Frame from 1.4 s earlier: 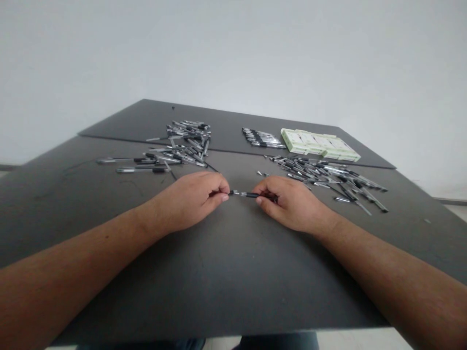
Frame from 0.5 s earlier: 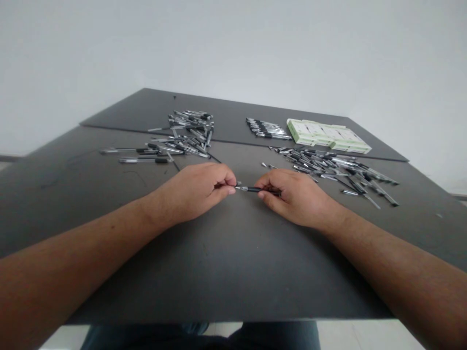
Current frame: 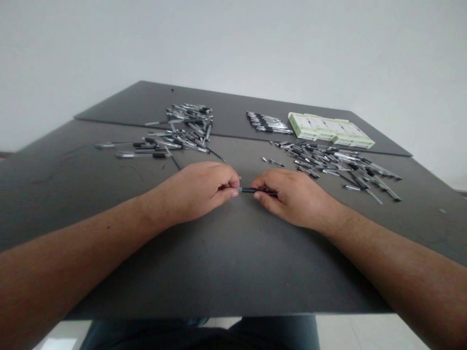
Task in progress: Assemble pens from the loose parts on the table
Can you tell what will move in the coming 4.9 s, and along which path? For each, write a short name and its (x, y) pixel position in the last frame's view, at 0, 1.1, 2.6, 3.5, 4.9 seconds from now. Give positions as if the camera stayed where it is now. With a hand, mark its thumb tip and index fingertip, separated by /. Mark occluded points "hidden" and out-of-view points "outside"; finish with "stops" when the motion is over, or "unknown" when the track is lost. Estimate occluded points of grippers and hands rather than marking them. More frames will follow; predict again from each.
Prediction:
left hand: (233, 189)/(232, 191) (232, 186)/(232, 190) (232, 187)/(231, 191) (232, 188)/(230, 194) (151, 144)/(154, 142)
right hand: (256, 193)/(249, 192) (255, 192)/(252, 190) (256, 194)/(257, 193) (257, 193)/(258, 196) (261, 190)/(260, 192)

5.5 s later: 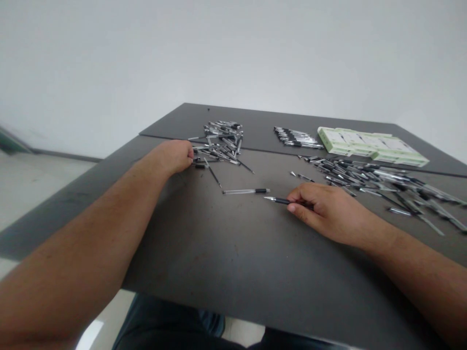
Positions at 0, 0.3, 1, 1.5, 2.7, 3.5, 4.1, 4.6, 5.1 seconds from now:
clear pen with black grip: (289, 202) (288, 203) (291, 197) (293, 194) (293, 198) (292, 202) (330, 170) (307, 146) hidden
silver pen tip cone: (269, 198) (269, 199) (270, 190) (271, 186) hidden hidden hidden hidden hidden
clear pen cap with black clip: hidden hidden (255, 175) (259, 178) (271, 192) (271, 195) (316, 167) hidden hidden
left hand: (188, 162)/(190, 163) (192, 162)/(195, 161) (258, 180)/(253, 175) (259, 186)/(254, 176) (264, 193)/(255, 202) (266, 198)/(257, 208) (266, 196)/(257, 204) (267, 198)/(259, 206) (264, 200)/(259, 207)
right hand: (290, 205)/(288, 206) (290, 205)/(289, 207) (293, 199)/(290, 202) (295, 197)/(292, 200) (296, 200)/(292, 204) (294, 204)/(292, 208) (323, 171)/(317, 168) (306, 150)/(303, 150) (305, 147)/(302, 148)

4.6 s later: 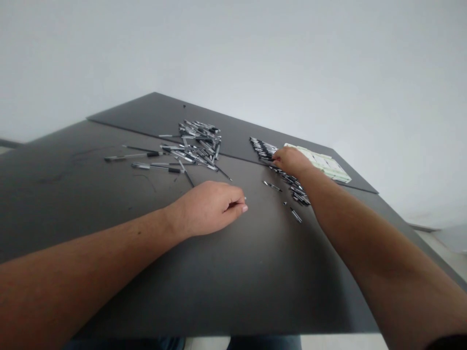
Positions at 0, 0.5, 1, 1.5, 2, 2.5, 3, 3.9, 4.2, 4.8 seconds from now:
left hand: (243, 206)/(235, 213) (240, 208)/(235, 214) (242, 207)/(234, 213) (238, 207)/(230, 212) (237, 209)/(229, 215) (237, 211)/(229, 216) stops
right hand: (275, 162)/(272, 160) (274, 158)/(272, 158) (304, 180)/(300, 179) (309, 185)/(304, 184) (303, 190)/(298, 186) (301, 191)/(300, 193) stops

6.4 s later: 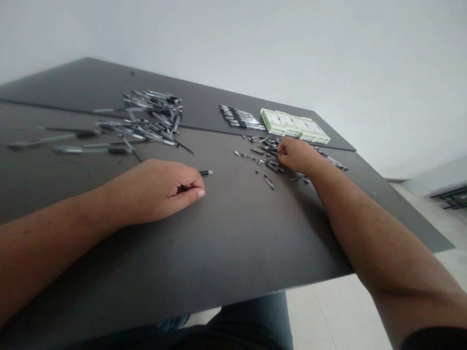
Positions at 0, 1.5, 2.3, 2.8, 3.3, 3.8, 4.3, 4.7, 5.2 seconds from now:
clear pen barrel with black grip: hidden hidden (258, 167) (254, 175) (261, 157) (259, 157) (258, 161) stops
thin ink refill: hidden (261, 139) (221, 155) (225, 169) (194, 144) (200, 147) (206, 154) stops
left hand: (200, 192)/(196, 196) (202, 190)/(197, 196) (191, 163)/(197, 152) (195, 172)/(193, 180) (155, 139)/(152, 152) (161, 145)/(157, 156) (168, 151)/(163, 161) stops
right hand: (282, 158)/(277, 154) (268, 143)/(261, 139) (238, 157)/(230, 155) (242, 173)/(233, 172) (251, 162)/(248, 157) (249, 157)/(242, 158) (247, 161)/(239, 161) stops

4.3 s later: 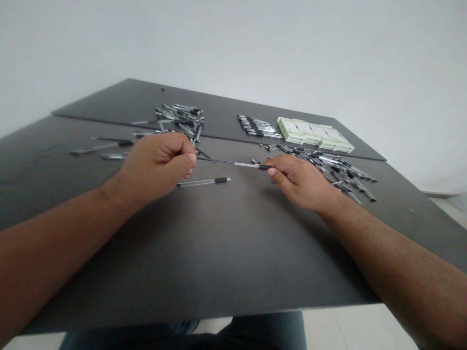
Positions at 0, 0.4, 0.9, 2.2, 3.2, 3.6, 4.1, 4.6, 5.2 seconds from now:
clear pen barrel with black grip: (276, 170) (275, 171) (276, 170) (270, 173) (269, 170) (274, 165) (286, 154) (280, 173) (282, 159)
thin ink refill: (227, 162) (227, 162) (227, 162) (236, 170) (247, 160) (254, 155) (274, 141) (259, 169) (266, 143)
left hand: (193, 160)/(189, 168) (192, 159)/(188, 166) (193, 158)/(189, 168) (207, 172)/(203, 177) (203, 168)/(208, 164) (165, 138)/(164, 136) (177, 150)/(175, 150) (185, 155)/(181, 157) (201, 166)/(202, 166)
right hand: (265, 170)/(256, 169) (265, 170)/(256, 170) (265, 170)/(256, 170) (265, 175)/(255, 169) (263, 174)/(262, 173) (269, 170)/(268, 168) (276, 160)/(275, 158) (277, 181)/(279, 183) (270, 166)/(273, 167)

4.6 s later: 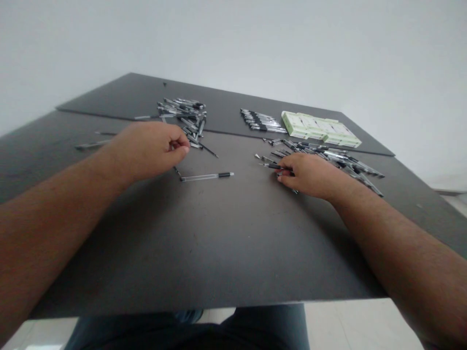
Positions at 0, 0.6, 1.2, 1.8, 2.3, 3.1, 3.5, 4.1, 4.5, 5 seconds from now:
clear pen barrel with black grip: (284, 168) (286, 153) (259, 181) (257, 183) (266, 174) (258, 181) (258, 182) stops
thin ink refill: (263, 164) (270, 137) (236, 167) (227, 178) (237, 171) hidden hidden hidden hidden hidden
silver pen tip cone: hidden hidden (242, 185) (235, 178) (230, 173) (233, 179) stops
left hand: (187, 149)/(184, 152) (203, 160)/(205, 160) (242, 189)/(241, 188) (237, 186)/(232, 187) (225, 172)/(221, 174) (228, 181)/(226, 182) stops
right hand: (281, 177)/(282, 178) (274, 160)/(277, 162) (243, 185)/(244, 186) (246, 188)/(245, 185) (264, 175)/(253, 171) (258, 183)/(247, 181) (256, 185)/(250, 180) (254, 186)/(256, 188) stops

